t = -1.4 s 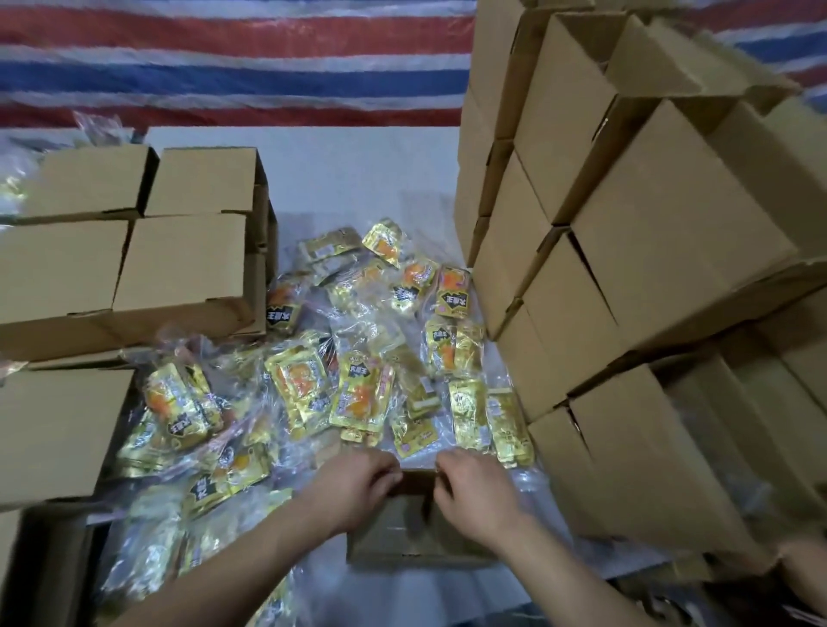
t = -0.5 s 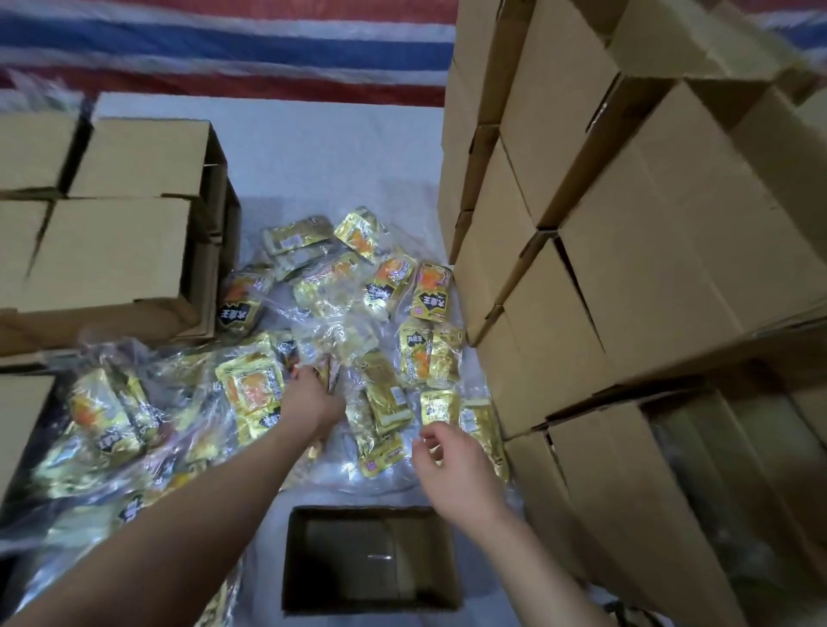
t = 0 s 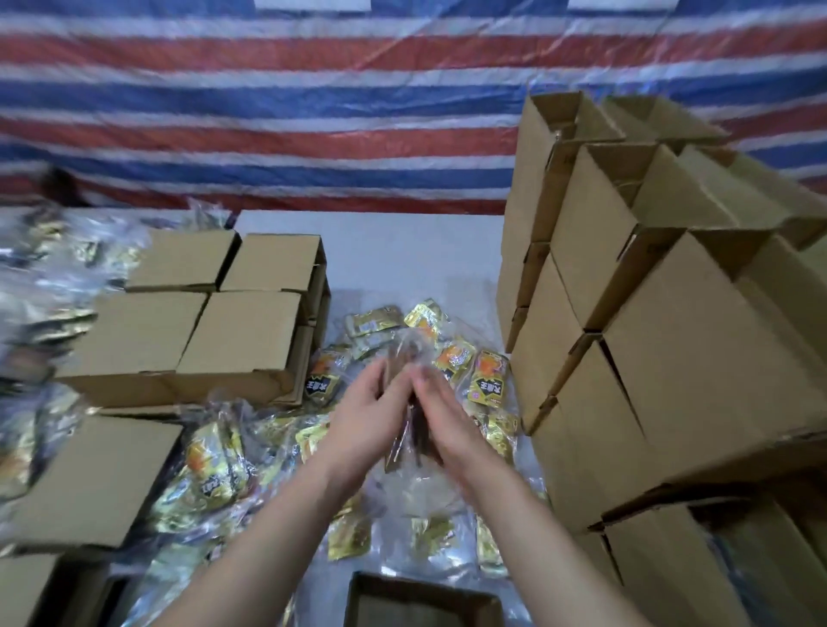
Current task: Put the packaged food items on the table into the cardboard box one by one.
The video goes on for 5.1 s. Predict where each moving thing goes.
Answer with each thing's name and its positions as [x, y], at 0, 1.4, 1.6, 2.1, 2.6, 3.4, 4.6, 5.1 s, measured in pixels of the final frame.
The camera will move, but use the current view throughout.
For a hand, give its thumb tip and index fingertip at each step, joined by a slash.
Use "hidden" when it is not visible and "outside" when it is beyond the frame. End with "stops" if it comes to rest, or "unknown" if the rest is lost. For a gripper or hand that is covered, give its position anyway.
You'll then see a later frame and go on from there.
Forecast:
small brown cardboard box: [424, 605] outside [421, 619] [425, 622] [429, 611] [428, 625] stops
clear bag of gold snack packets: [407, 414] [399, 624] [393, 614] [407, 614] [416, 611] [416, 611] [416, 611] hidden
clear bag of gold snack packets: [313, 440] [313, 440] [313, 440] [313, 440] [313, 440] [332, 456] [477, 417] [401, 595]
left hand: [411, 367]/[424, 373] [375, 560]/[379, 577] [373, 553]/[376, 576] [374, 557]/[380, 574] [373, 546]/[382, 557] [373, 470]/[313, 474] [414, 422]/[400, 373] [375, 572]/[387, 559]
right hand: [412, 362]/[397, 360] outside/[389, 604] outside/[374, 593] outside [416, 511]/[424, 510] [472, 488]/[474, 512] [457, 376]/[435, 389] outside/[388, 562]

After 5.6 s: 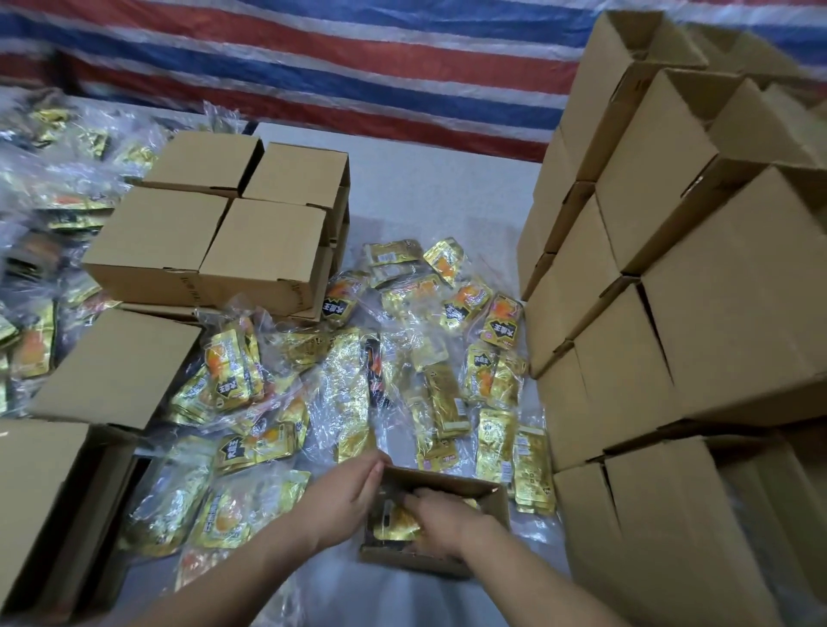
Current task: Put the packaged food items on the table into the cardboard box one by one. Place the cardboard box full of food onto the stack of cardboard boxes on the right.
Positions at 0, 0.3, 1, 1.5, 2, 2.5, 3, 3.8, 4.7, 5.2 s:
small brown cardboard box: [433, 521] [439, 520] [430, 517] [428, 519] [430, 511] [515, 419] [755, 512] [785, 520] [770, 522] [720, 509]
clear bag of gold snack packets: [403, 520] [410, 520] [422, 515] [422, 515] [422, 515] [422, 515] [422, 515] [422, 515] [422, 515] hidden
left hand: [382, 463]/[389, 476] [383, 459]/[389, 472] [383, 453]/[391, 467] [389, 455]/[391, 434] [386, 557]/[377, 544] [548, 432]/[510, 408] outside outside outside [729, 161]/[733, 160]
right hand: [407, 546]/[396, 497] [426, 506]/[437, 528] [424, 451]/[418, 434] [442, 473]/[442, 475] [446, 469]/[454, 480] [583, 371]/[576, 374] outside outside outside outside

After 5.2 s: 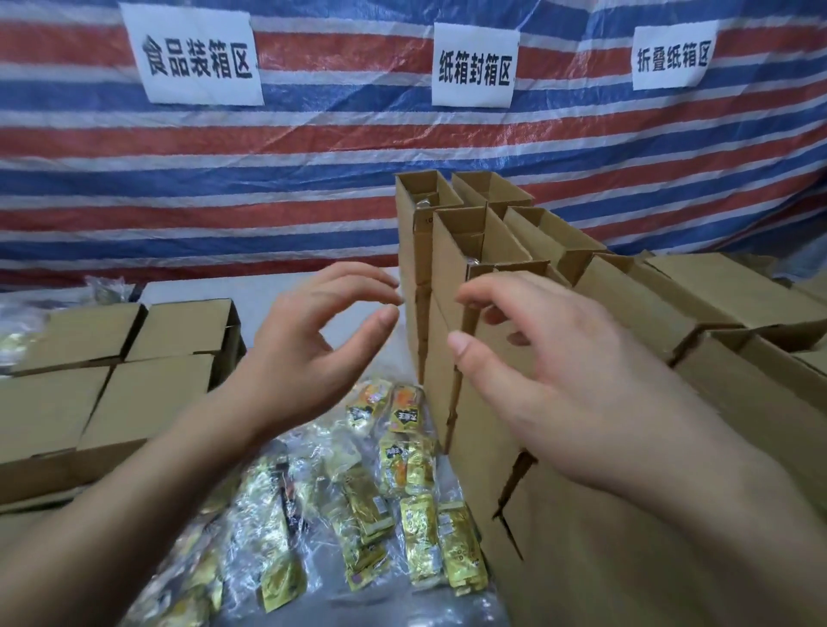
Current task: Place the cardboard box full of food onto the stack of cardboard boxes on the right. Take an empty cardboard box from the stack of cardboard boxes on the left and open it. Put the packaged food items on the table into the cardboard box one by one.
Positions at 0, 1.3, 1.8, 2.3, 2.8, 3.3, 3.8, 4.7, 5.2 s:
small brown cardboard box: [149, 414] [146, 407] [170, 398] [237, 389] outside outside outside stops
clear bag of gold snack packets: [366, 504] [366, 504] [366, 504] [366, 504] [366, 504] [366, 504] [366, 504] [343, 462] [362, 447]
left hand: [394, 304]/[405, 299] [232, 414]/[193, 382] [175, 382]/[179, 360] [195, 357]/[227, 350] [287, 595]/[279, 598] [287, 597]/[290, 606] [328, 516]/[342, 495] [341, 494]/[361, 481] [346, 468]/[373, 443]
right hand: [454, 340]/[437, 282] [224, 429]/[239, 388] [227, 407]/[238, 375] [298, 338]/[284, 328] [368, 579]/[367, 579] [372, 596]/[370, 578] [368, 520]/[375, 522] [396, 459]/[394, 473] [374, 397]/[329, 425]

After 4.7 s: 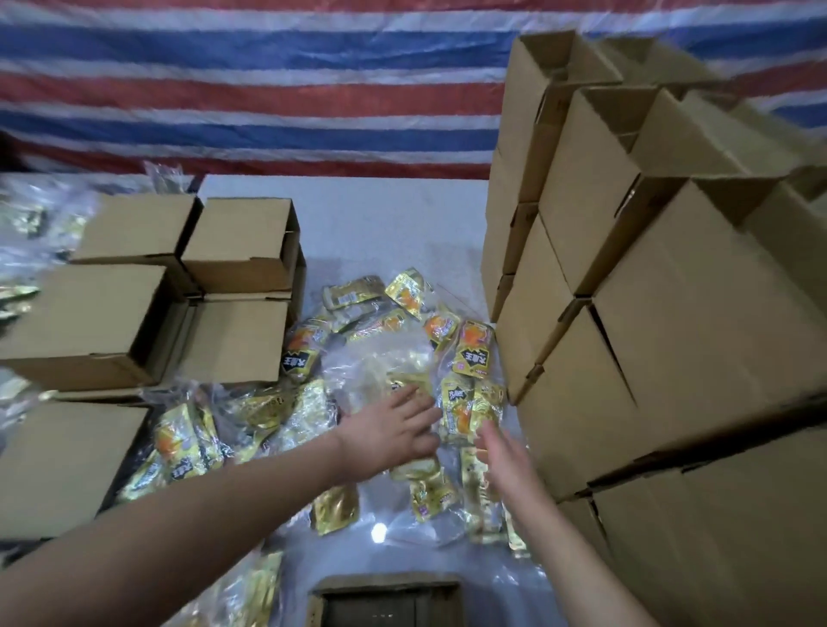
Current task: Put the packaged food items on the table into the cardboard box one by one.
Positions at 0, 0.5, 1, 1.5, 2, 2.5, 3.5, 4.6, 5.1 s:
small brown cardboard box: [385, 605] [385, 605] [385, 605] [387, 581] [395, 580] [396, 572] [396, 574] [396, 574] [381, 569]
clear bag of gold snack packets: [407, 407] [446, 410] [462, 477] [354, 574] [368, 575] [373, 565] [402, 568] [402, 568] hidden
clear bag of gold snack packets: [430, 493] [430, 493] [430, 493] [430, 493] [430, 493] [430, 493] [428, 483] [494, 353] [356, 581]
left hand: [404, 442]/[427, 432] [426, 436]/[464, 413] [354, 599]/[352, 533] [355, 533]/[357, 526] [350, 525]/[363, 521] [348, 521]/[361, 513] [408, 488]/[445, 443] [399, 438]/[385, 370] [339, 524]/[346, 506]
right hand: [472, 417]/[466, 431] [468, 352]/[405, 376] [439, 449]/[419, 442] [347, 587]/[340, 568] [350, 603]/[372, 562] [364, 570]/[373, 568] [486, 463]/[480, 475] [456, 358]/[449, 344] [362, 600]/[376, 586]

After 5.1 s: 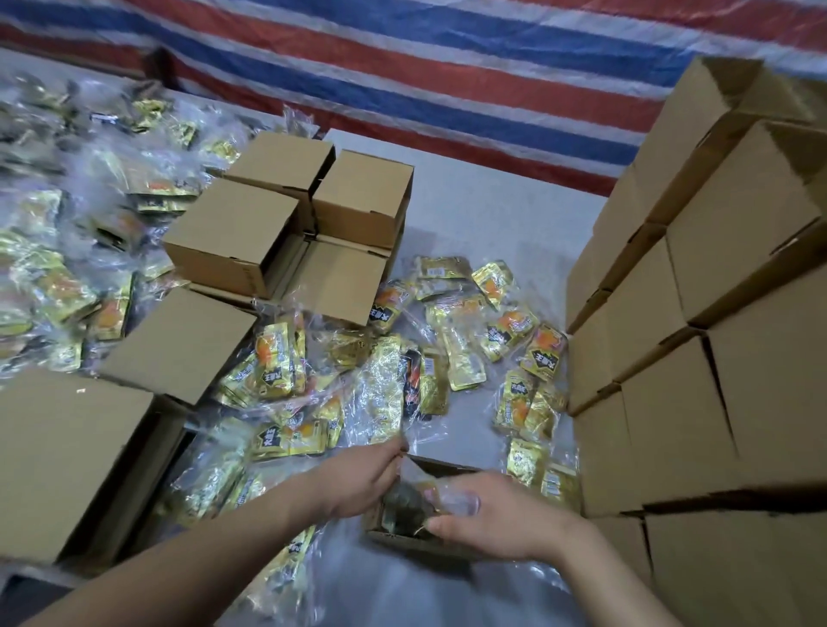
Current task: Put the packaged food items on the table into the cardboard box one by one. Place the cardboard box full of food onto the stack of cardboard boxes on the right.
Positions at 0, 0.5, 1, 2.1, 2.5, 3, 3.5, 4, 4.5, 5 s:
small brown cardboard box: [426, 511] [441, 513] [441, 512] [447, 500] [486, 399] [546, 247] [553, 256] [544, 301] [560, 283] [558, 288]
clear bag of gold snack packets: [426, 504] [412, 509] [418, 510] [556, 283] stops
left hand: [403, 459]/[407, 448] [405, 462]/[403, 463] [404, 461]/[404, 461] [435, 455]/[406, 417] [473, 410]/[467, 389] [529, 241]/[524, 250] [535, 252]/[535, 262] [537, 287]/[530, 299] [480, 291]/[479, 310] [407, 343]/[413, 354]
right hand: [427, 521]/[435, 517] [409, 526]/[410, 496] [402, 505]/[396, 521] [488, 492]/[478, 489] [530, 410]/[525, 410] [585, 259]/[588, 240] [574, 270]/[595, 243] [569, 305]/[590, 285] [546, 289]/[547, 294] [435, 347]/[432, 343]

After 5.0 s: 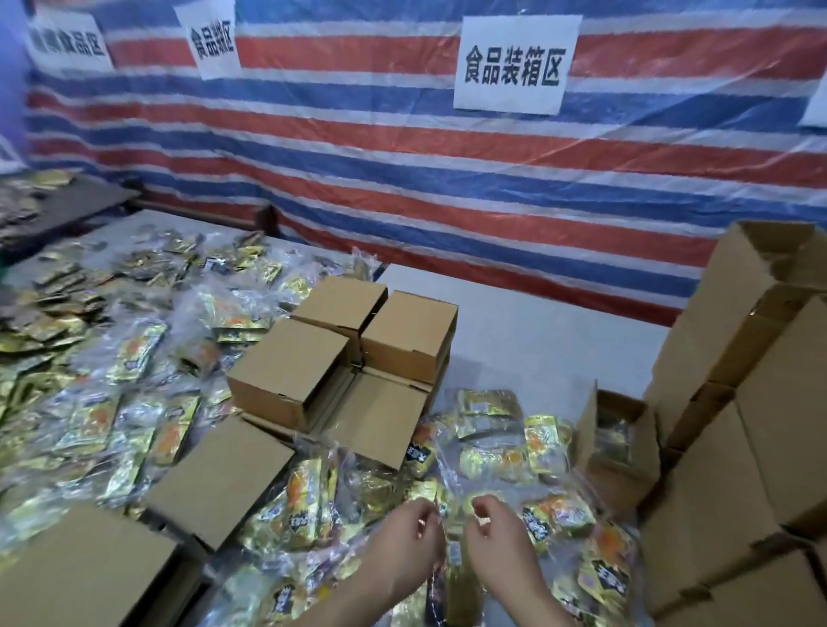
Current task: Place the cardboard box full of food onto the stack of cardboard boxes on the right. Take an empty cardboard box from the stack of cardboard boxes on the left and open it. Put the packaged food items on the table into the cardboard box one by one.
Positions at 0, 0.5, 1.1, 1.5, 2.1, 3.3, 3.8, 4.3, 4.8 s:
small brown cardboard box: [289, 371] [289, 368] [382, 396] outside outside outside stops
clear bag of gold snack packets: outside outside outside outside outside outside [436, 515] [539, 615] outside
left hand: [433, 508]/[441, 521] [315, 392]/[288, 356] [334, 353]/[356, 346] [436, 583]/[450, 594] outside/[398, 625] outside [453, 476]/[443, 497] [497, 599]/[510, 548] outside
right hand: [466, 514]/[463, 507] [374, 419]/[389, 390] [399, 350]/[399, 313] outside outside outside [438, 511]/[478, 473] [531, 548]/[545, 548] outside

